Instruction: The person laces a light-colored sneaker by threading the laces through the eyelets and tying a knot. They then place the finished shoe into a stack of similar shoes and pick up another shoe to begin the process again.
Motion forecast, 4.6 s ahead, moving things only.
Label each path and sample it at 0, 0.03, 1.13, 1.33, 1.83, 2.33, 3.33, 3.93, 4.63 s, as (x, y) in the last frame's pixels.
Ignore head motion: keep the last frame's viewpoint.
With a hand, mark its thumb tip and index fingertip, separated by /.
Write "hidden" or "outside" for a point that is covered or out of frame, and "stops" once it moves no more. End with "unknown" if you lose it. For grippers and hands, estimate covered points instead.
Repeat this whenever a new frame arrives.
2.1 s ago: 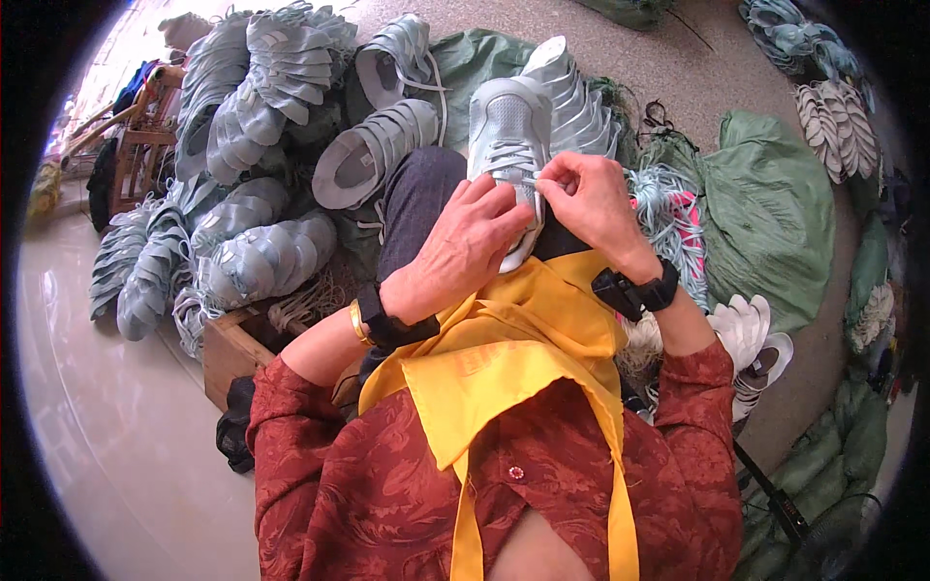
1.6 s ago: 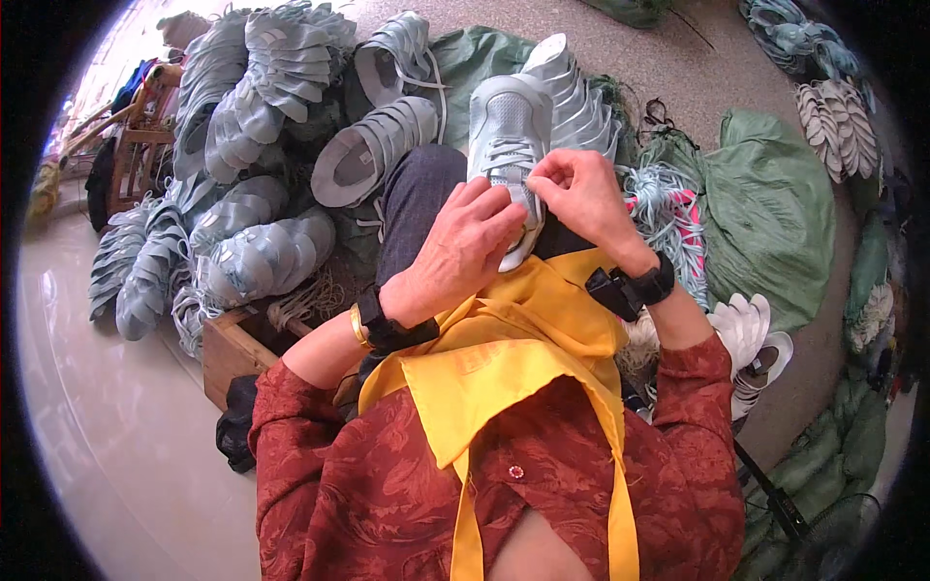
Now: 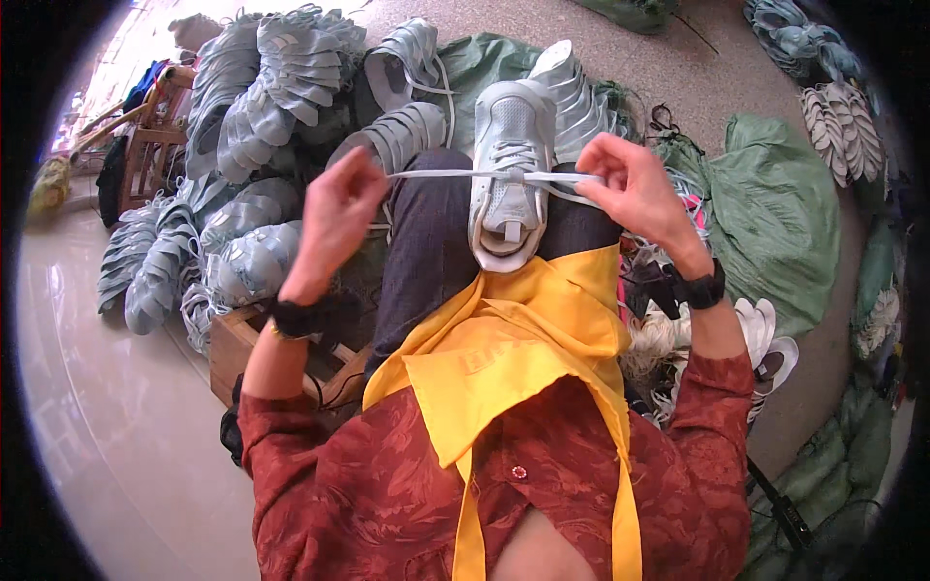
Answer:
left hand: (390, 180)/(381, 184) (370, 185)/(361, 189) (464, 190)/(458, 185) (443, 197)/(435, 194) (347, 227)/(341, 224) (254, 226)/(247, 227) (294, 145)/(293, 146) (464, 198)/(457, 198) (463, 193)/(454, 196)
right hand: (583, 185)/(586, 171) (583, 185)/(586, 171) (594, 190)/(595, 186) (612, 189)/(611, 185) (707, 235)/(703, 228) (744, 248)/(741, 242) (711, 169)/(702, 164) (567, 173)/(562, 168) (555, 185)/(560, 184)

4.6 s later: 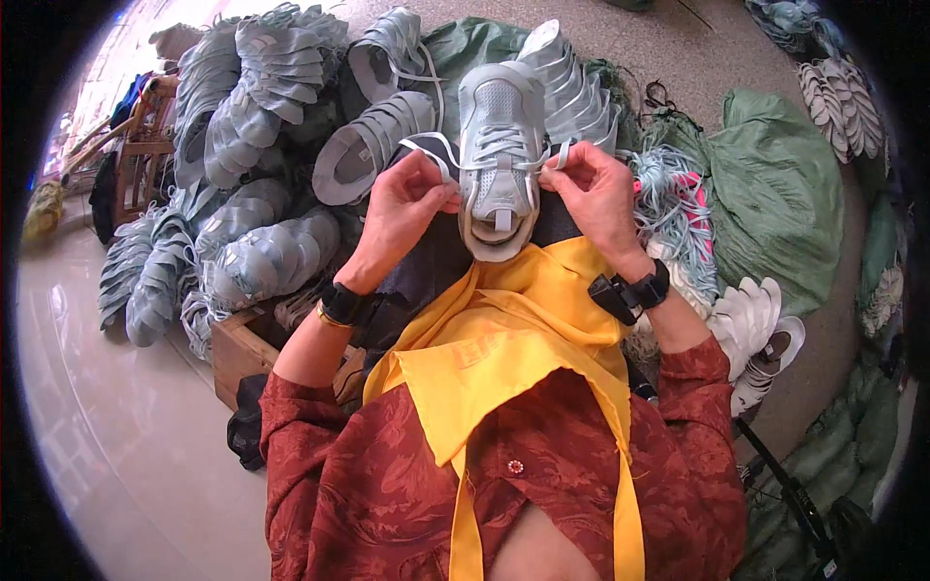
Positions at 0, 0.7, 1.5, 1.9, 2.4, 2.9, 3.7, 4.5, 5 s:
pale blue laced sneaker upper: (501, 160) (501, 159) (501, 159) (501, 157) (500, 154) (498, 128) (501, 159) stops
pale blue shoelace: (501, 153) (500, 152) (502, 151) (501, 149) (500, 145) (479, 137) (547, 168) (501, 172) (500, 169)
left hand: (451, 183)/(442, 186) (460, 171)/(452, 174) (464, 173)/(453, 172) (474, 178)/(461, 176) (466, 182)/(458, 169) (463, 181)/(457, 169) (510, 174)/(510, 153) (395, 198)/(378, 207) (441, 172)/(437, 161)
right hand: (547, 168)/(551, 168) (544, 170)/(550, 168) (544, 185)/(549, 168) (541, 185)/(536, 172) (516, 183)/(521, 177) (484, 175)/(487, 168) (645, 108)/(619, 119) (645, 214)/(650, 226) (554, 176)/(552, 152)

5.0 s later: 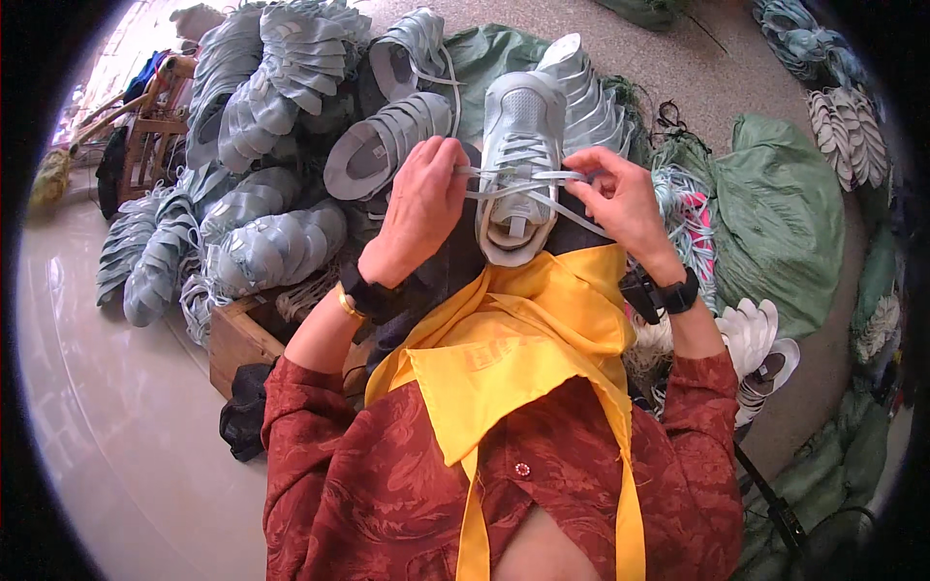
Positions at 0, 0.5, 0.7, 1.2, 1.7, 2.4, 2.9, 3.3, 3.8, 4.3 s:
left hand: (463, 174)/(460, 163) (491, 175)/(486, 182) (493, 176)/(483, 194) (472, 162)/(465, 154) (458, 202)/(441, 180) (403, 203)/(397, 200) (393, 217)/(379, 209) (387, 222)/(378, 220) (342, 224)/(335, 219) (342, 147)/(331, 148)
right hand: (572, 187)/(571, 163) (583, 169)/(579, 153) (589, 170)/(584, 156) (580, 224)/(582, 212) (588, 221)/(595, 219) (648, 213)/(644, 200) (693, 222)/(689, 211) (710, 225)/(706, 215) (701, 228)/(697, 225) (682, 185)/(678, 196)

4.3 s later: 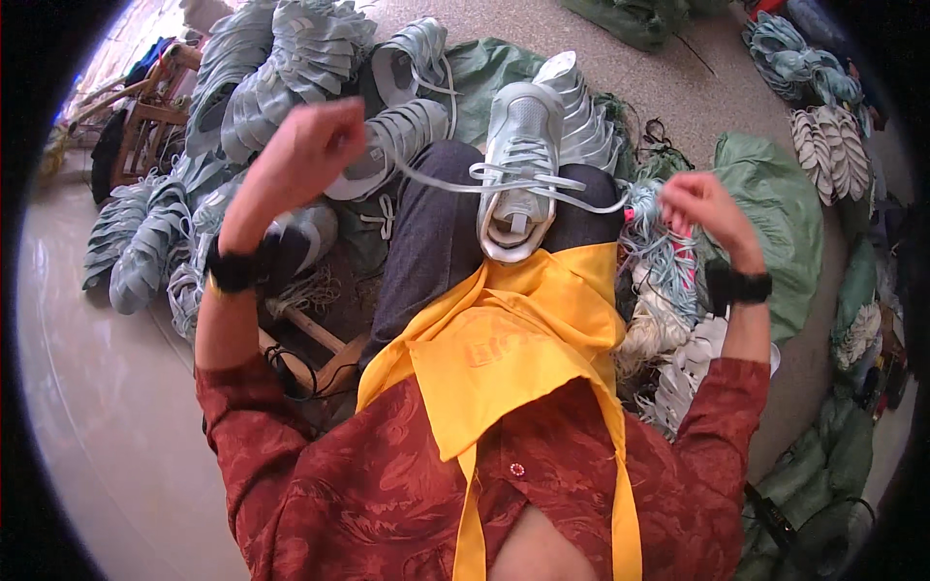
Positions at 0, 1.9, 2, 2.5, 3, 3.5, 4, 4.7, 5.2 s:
pale blue shoelace: (520, 177) (522, 165) (522, 166) (523, 165) (523, 163) (522, 161) (516, 155) (523, 170) (524, 171)
left hand: (359, 137)/(349, 136) (481, 190)/(477, 189) (484, 190)/(480, 188) (487, 193)/(474, 190) (488, 195)/(480, 188) (484, 195)/(472, 188) (485, 192)/(473, 190) (492, 196)/(482, 192) (479, 178)/(473, 187)
right hand: (669, 193)/(665, 203) (568, 197)/(566, 191) (567, 197)/(565, 191) (555, 207)/(571, 198) (562, 209)/(560, 195) (546, 206)/(549, 205) (499, 193)/(503, 191) (541, 281)/(549, 277) (558, 223)/(568, 220)

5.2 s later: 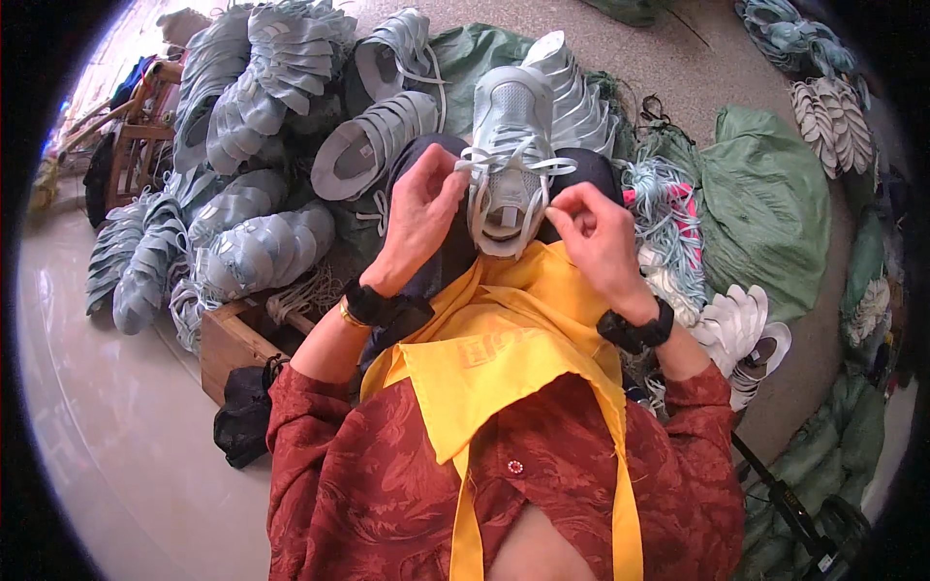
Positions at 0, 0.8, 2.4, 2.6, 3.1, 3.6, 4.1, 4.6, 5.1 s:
pale blue laced sneaker upper: (510, 160) (509, 158) (510, 153) (494, 152) (503, 60) (552, 14) (535, 43) (546, 60) (542, 56)
pale blue shoelace: (511, 160) (506, 160) (483, 141) (457, 124) (452, 28) (523, 11) hidden hidden hidden
nested stack of unlaced pale blue sneaker uppers: (375, 142) (375, 142) (375, 142) (375, 142) (375, 142) (375, 142) (375, 142) (375, 142) (387, 60)
left hand: (465, 171)/(459, 181) (470, 224)/(456, 215) (484, 242)/(493, 217) (479, 198)/(465, 168) (482, 102)/(467, 59) (434, 79)/(422, 77) (394, 138)/(387, 142) (384, 161)/(372, 167) (387, 138)/(373, 145)
right hand: (551, 212)/(562, 208) (545, 191)/(558, 190) (562, 186)/(559, 178) (552, 175)/(550, 165) (528, 94)/(524, 42) (552, 36)/(556, 3) (536, 67)/(520, 49) (527, 79)/(531, 74) (527, 92)/(520, 73)

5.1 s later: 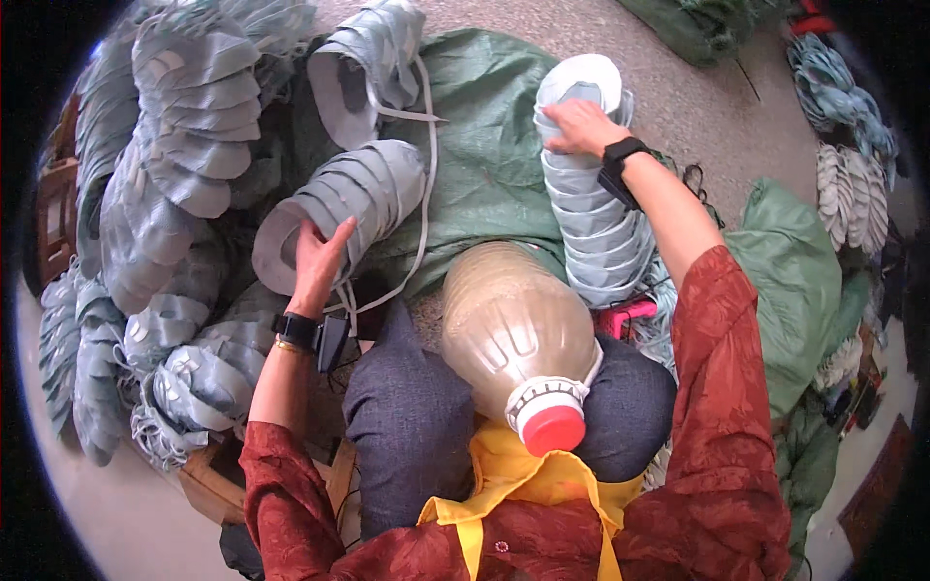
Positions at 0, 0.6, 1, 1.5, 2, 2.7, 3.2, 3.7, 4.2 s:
nested stack of unlaced pale blue sneaker uppers: (341, 214) (291, 212) (297, 217) (365, 289) (706, 425) outside outside outside outside
left hand: (352, 218)/(331, 212) (354, 202)/(333, 187) (354, 222)/(338, 205) (351, 214)/(372, 166) (583, 440)/(614, 337) (506, 424)/(532, 409) (480, 513)/(460, 504) (522, 509)/(516, 509) (494, 495)/(487, 485)
right hand: (551, 146)/(546, 114) (461, 162)/(465, 131) (407, 200)/(419, 158) (501, 164)/(499, 82) (742, 504)/(846, 469) (556, 532)/(551, 547) (537, 541)/(522, 539) (582, 513)/(614, 515) (567, 514)/(601, 510)

